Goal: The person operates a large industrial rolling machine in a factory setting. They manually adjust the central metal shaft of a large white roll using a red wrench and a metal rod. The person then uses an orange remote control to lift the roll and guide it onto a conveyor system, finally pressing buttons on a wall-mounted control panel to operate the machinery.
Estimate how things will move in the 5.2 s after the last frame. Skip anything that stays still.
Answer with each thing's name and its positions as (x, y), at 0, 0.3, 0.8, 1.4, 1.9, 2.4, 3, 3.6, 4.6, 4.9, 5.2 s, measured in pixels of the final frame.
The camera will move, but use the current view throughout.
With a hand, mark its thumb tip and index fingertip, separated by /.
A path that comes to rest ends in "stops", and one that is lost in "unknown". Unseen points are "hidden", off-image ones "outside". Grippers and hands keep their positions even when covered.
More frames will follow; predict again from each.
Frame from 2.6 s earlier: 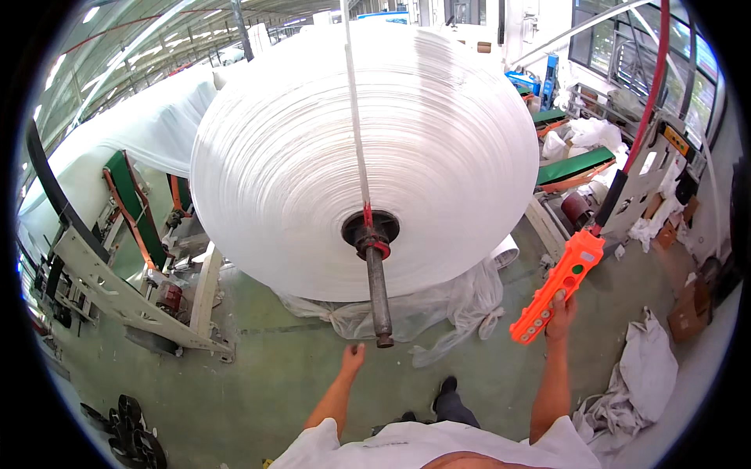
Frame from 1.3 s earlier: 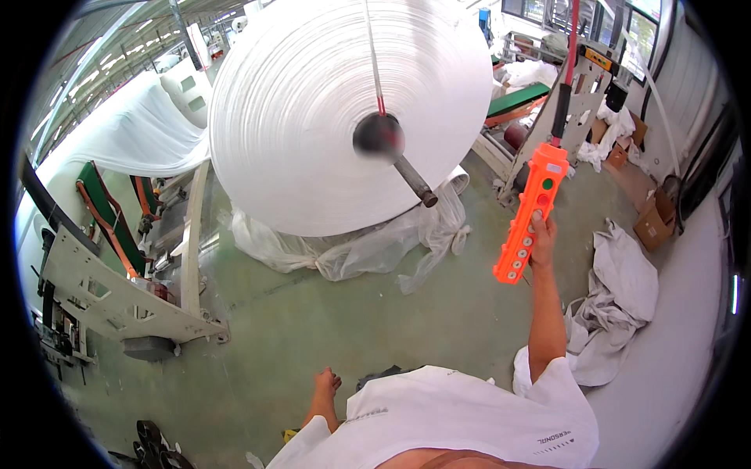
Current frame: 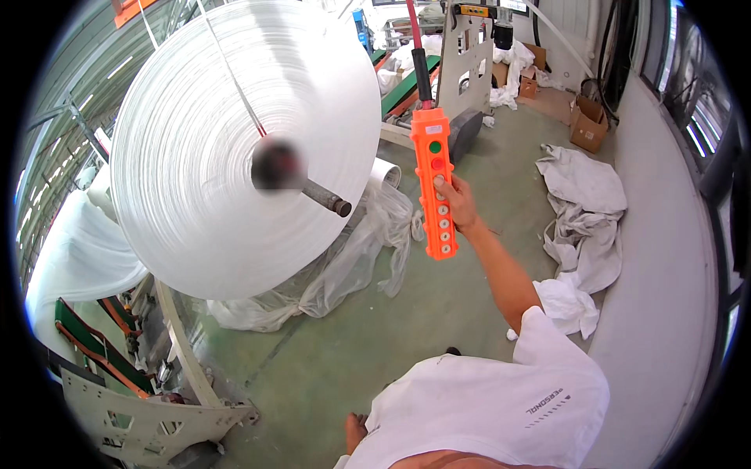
left hand: (361, 416)/(358, 414) (366, 410)/(364, 410) (369, 406)/(369, 405) (369, 405)/(367, 404) (363, 404)/(361, 402) (366, 409)/(365, 405) (364, 407)/(368, 409) (368, 403)/(370, 403) (364, 405)/(364, 405) stops

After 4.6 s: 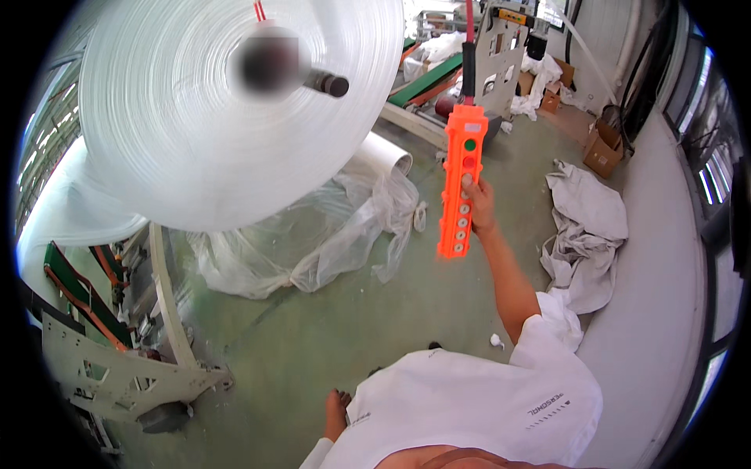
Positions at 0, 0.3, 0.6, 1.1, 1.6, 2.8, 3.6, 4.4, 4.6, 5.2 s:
left hand: (341, 389)/(341, 389) (339, 392)/(340, 392) (339, 393)/(342, 393) (340, 389)/(343, 391) (340, 388)/(345, 384) (341, 388)/(342, 389) (344, 391)/(346, 390) (351, 375)/(353, 378) (350, 376)/(352, 379) (339, 358)/(343, 359)

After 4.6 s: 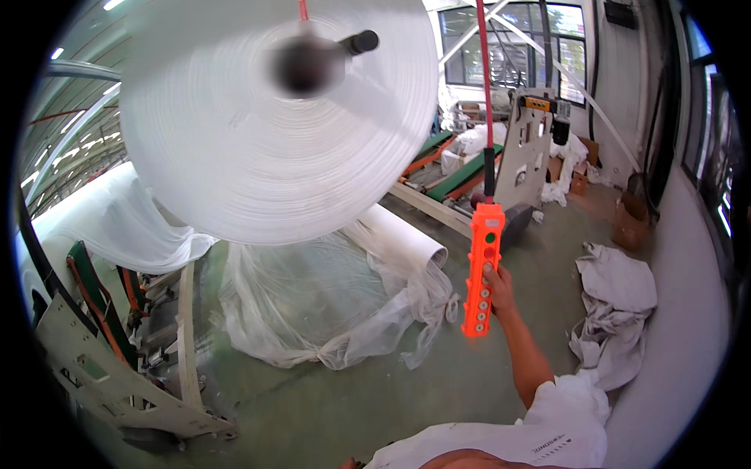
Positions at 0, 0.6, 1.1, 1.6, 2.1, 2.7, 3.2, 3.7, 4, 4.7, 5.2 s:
orange pendant remote control: (482, 270) (478, 271) (481, 272) (507, 270) (532, 268) (550, 247) (566, 225) (587, 181) (598, 158) (603, 130) (606, 127)
left hand: (360, 451)/(361, 454) (351, 431)/(355, 433) (490, 332)/(475, 316) (517, 332)/(506, 311) (523, 339)/(506, 313) (407, 383)/(401, 385) outside outside (400, 465)/(397, 466) (445, 454)/(442, 454) (460, 401)/(457, 400)
right hand: (486, 265)/(475, 259) (483, 268)/(470, 261) (487, 282)/(476, 268) (514, 313)/(510, 277) (538, 299)/(540, 266) (550, 279)/(551, 248) (567, 256)/(563, 224) (589, 202)/(587, 182) (601, 174)/(598, 159) (605, 141)/(603, 131) (607, 136)/(605, 127)

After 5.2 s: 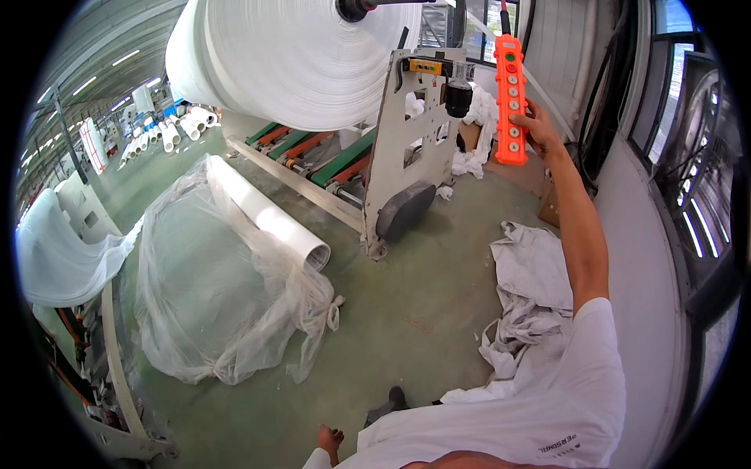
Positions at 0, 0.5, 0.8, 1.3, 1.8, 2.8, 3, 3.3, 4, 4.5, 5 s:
orange pendant remote control: (510, 100) (514, 88) (518, 85) (530, 80) (522, 92) (513, 102) (511, 104) (508, 109) (504, 111) (501, 110) (499, 104)
left hand: (336, 428)/(333, 427) (350, 388)/(347, 392) (375, 379)/(374, 381) (405, 344)/(403, 342) (418, 253)/(417, 259) (461, 272)/(461, 283) (456, 277)/(456, 287) (445, 256)/(445, 265) (447, 223)/(447, 232) (468, 203)/(467, 211) (505, 112)/(492, 113)
right hand: (511, 116)/(511, 99) (516, 103)/(514, 89) (522, 99)/(518, 85) (537, 81)/(525, 81) (528, 96)/(518, 96) (518, 102)/(510, 105) (516, 103)/(508, 107) (514, 108)/(505, 113) (510, 110)/(501, 115) (507, 112)/(499, 112) (506, 107)/(499, 107)

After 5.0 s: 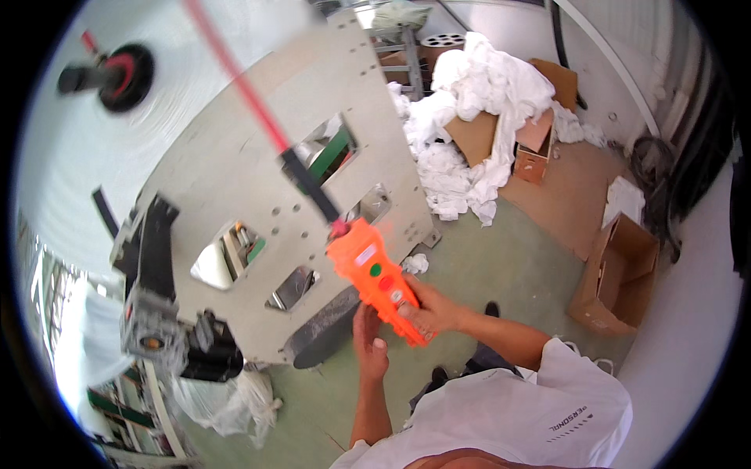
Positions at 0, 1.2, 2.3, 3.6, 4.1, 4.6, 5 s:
orange pendant remote control: (381, 284) (364, 158) (455, 154) (285, 312) (286, 345) (206, 421) (167, 439)
left hand: (380, 340)/(363, 304) (374, 151)/(347, 162) (493, 217)/(469, 236) (338, 356)/(303, 347) (278, 419)/(269, 406) outside (275, 467)/(277, 466)
right hand: (403, 303)/(393, 277) (499, 223)/(496, 223) (463, 155)/(436, 151) (300, 342)/(279, 312) (275, 350)/(283, 322) (187, 433)/(185, 404) (149, 446)/(145, 423)

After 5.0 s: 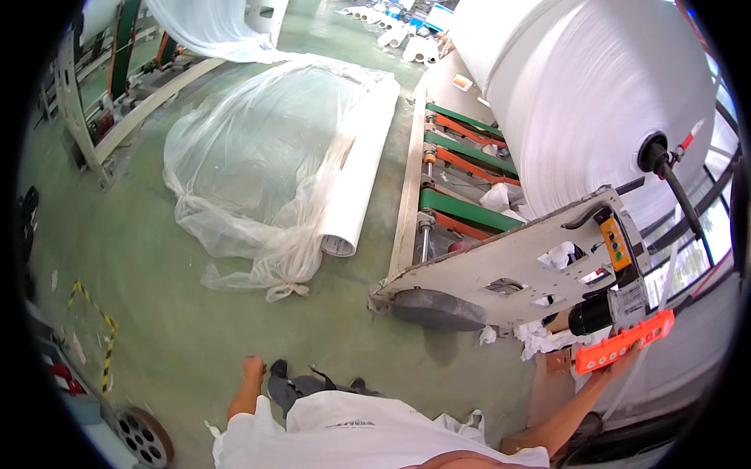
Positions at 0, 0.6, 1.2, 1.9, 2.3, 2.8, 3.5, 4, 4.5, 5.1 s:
orange pendant remote control: (624, 342) (624, 352) (620, 358) (619, 364) (622, 363) (622, 358) (635, 346) (629, 353) (632, 353) (631, 363)
left hand: (259, 357)/(262, 359) (266, 336)/(264, 335) (268, 346)/(269, 343) (265, 349)/(265, 346) (266, 351)/(266, 349) (265, 347)/(264, 345) (277, 348)/(275, 344) (301, 349)/(299, 346) (287, 351)/(284, 346) (266, 351)/(263, 347)
right hand: (640, 341)/(640, 327) (635, 353)/(638, 340) (624, 362)/(634, 352) (606, 374)/(621, 361) (606, 375)/(624, 362) (606, 374)/(625, 358) (635, 357)/(636, 345) (631, 361)/(630, 349) (635, 361)/(631, 349) (636, 370)/(628, 358)

